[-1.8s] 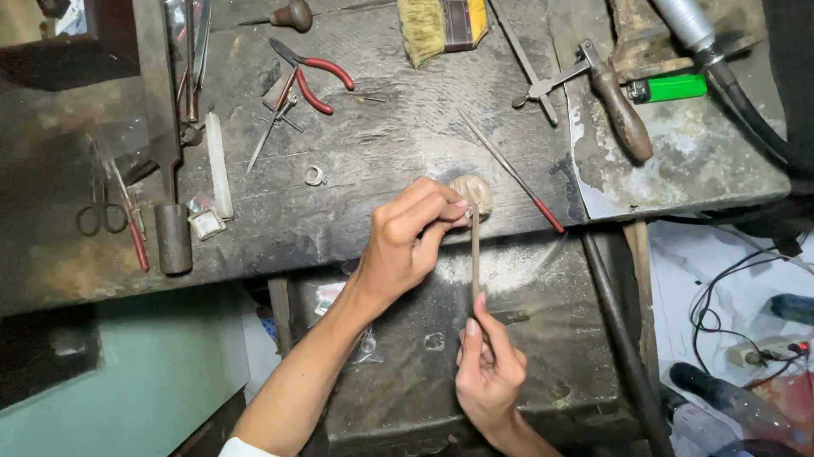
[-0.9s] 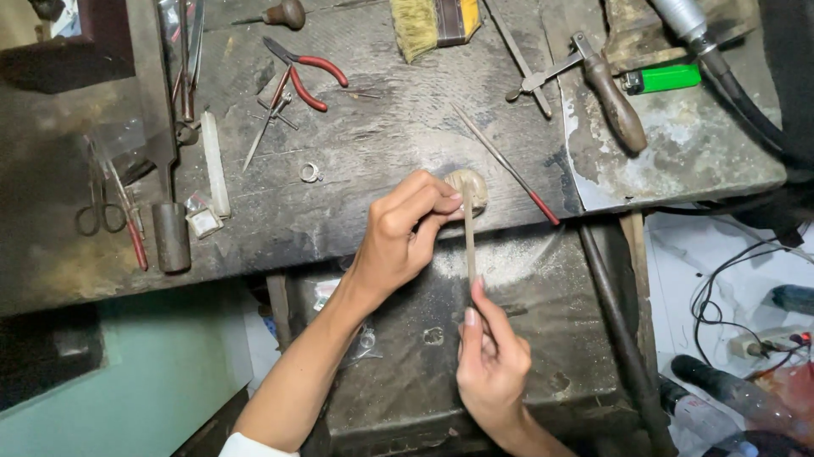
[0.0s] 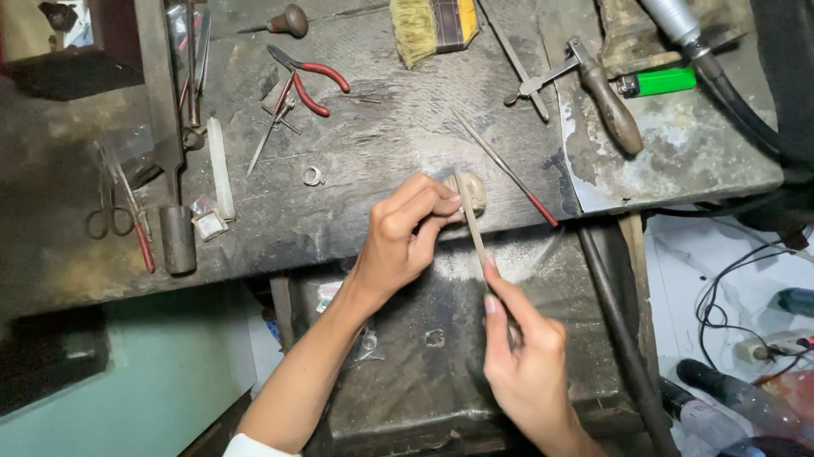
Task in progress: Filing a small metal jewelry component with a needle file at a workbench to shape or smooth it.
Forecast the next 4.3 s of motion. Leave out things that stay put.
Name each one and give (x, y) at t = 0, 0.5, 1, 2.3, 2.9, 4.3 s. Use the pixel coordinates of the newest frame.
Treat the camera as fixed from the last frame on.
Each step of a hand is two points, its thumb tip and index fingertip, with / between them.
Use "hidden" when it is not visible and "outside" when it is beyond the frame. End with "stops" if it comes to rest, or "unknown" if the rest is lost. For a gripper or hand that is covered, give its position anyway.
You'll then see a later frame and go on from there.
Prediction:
flat metal hand file: (478, 241) (480, 243) (477, 245) (470, 251) (468, 193) (463, 178)
right hand: (490, 301)/(485, 265) (498, 308)/(489, 267) (492, 305)/(485, 269) (472, 308)/(472, 277) (471, 258)/(470, 230) (469, 251)/(463, 226)

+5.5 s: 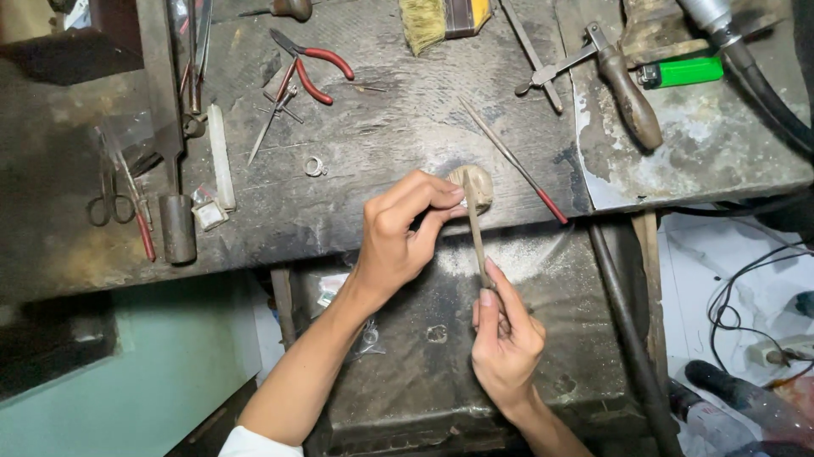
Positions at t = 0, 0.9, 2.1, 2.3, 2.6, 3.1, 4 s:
flat metal hand file: (478, 241) (462, 172) (471, 207) (478, 251) (470, 200) (472, 221) (468, 199)
right hand: (487, 296)/(492, 266) (477, 251)/(473, 221) (484, 280)/(484, 256) (485, 312)/(488, 291) (481, 272)/(481, 248) (481, 286)/(483, 259) (478, 270)/(478, 243)

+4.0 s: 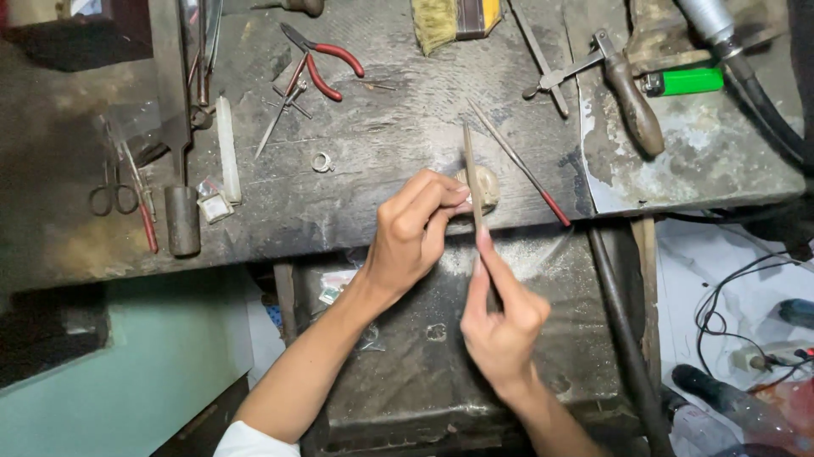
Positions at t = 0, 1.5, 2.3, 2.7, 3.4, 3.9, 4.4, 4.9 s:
flat metal hand file: (476, 198) (482, 246) (470, 167) (469, 169) (481, 245) (486, 248) (480, 211) (476, 186)
right hand: (483, 268)/(484, 241) (490, 307)/(485, 280) (482, 241)/(484, 211) (483, 241)/(484, 212) (485, 302)/(491, 277) (488, 300)/(494, 277) (483, 273)/(486, 246) (479, 247)/(474, 228)

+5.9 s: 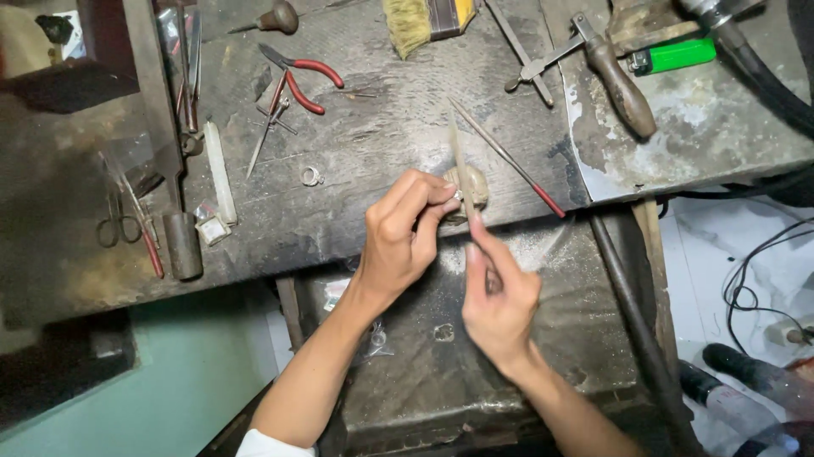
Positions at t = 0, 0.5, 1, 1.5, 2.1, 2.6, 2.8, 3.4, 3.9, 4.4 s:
flat metal hand file: (464, 184) (465, 236) (469, 242) (471, 229) (457, 174) (475, 218) (459, 185) (480, 232) (461, 185) (466, 200)
right hand: (474, 254)/(465, 233) (468, 283)/(462, 265) (472, 293)/(476, 272) (478, 288)/(479, 260) (480, 247)/(469, 217) (497, 281)/(483, 248) (484, 245)/(470, 213) (497, 285)/(484, 251) (479, 249)/(470, 219) (484, 268)/(470, 243)

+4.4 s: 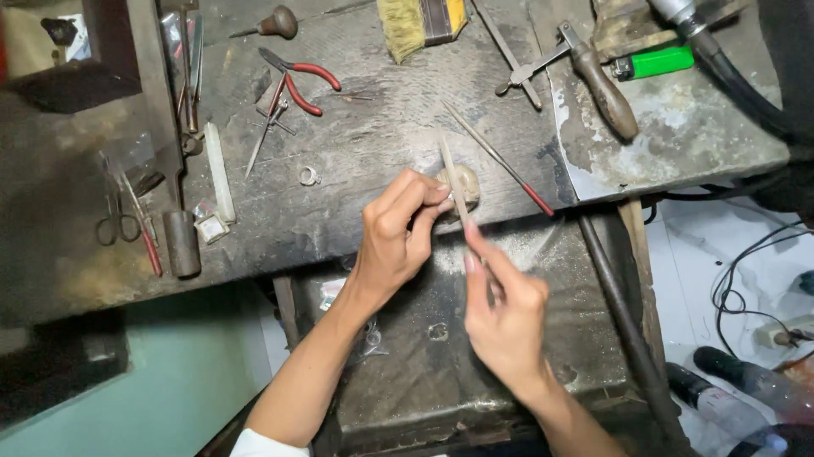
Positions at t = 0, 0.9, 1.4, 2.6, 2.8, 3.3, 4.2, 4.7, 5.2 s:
flat metal hand file: (459, 201) (464, 237) (461, 201) (462, 188) (461, 199) (462, 244) (465, 244) (463, 204) (474, 236)
right hand: (477, 267)/(463, 242) (469, 287)/(468, 266) (463, 258)/(465, 237) (452, 249)/(451, 229) (457, 267)/(455, 245) (457, 289)/(461, 267) (464, 296)/(469, 273) (479, 263)/(482, 223) (484, 291)/(486, 260)

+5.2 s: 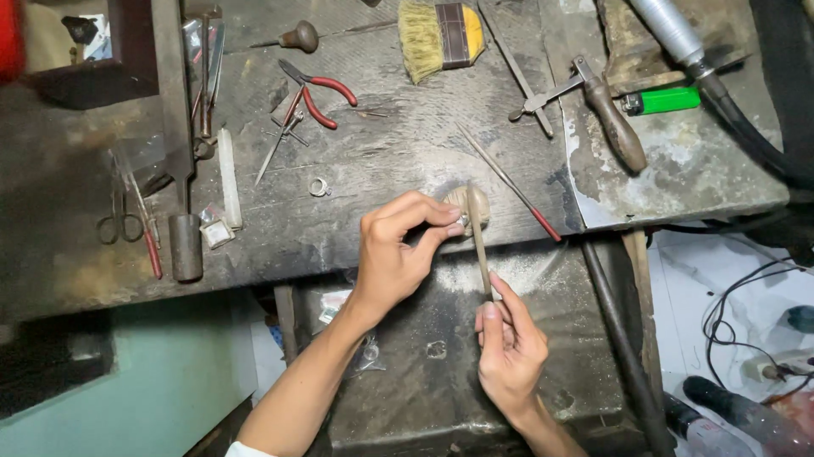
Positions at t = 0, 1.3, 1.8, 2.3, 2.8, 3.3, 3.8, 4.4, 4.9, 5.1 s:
flat metal hand file: (481, 254) (467, 212) (462, 197) (463, 199) (463, 197) (464, 206) (461, 201) (453, 189) (459, 192) (472, 262)
right hand: (489, 310)/(492, 279) (482, 271)/(472, 249) (480, 266)/(470, 244) (479, 263)/(474, 233) (481, 264)/(475, 232) (488, 279)/(483, 245) (488, 261)/(475, 226) (486, 251)/(469, 213) (482, 259)/(469, 228) (478, 313)/(473, 287)

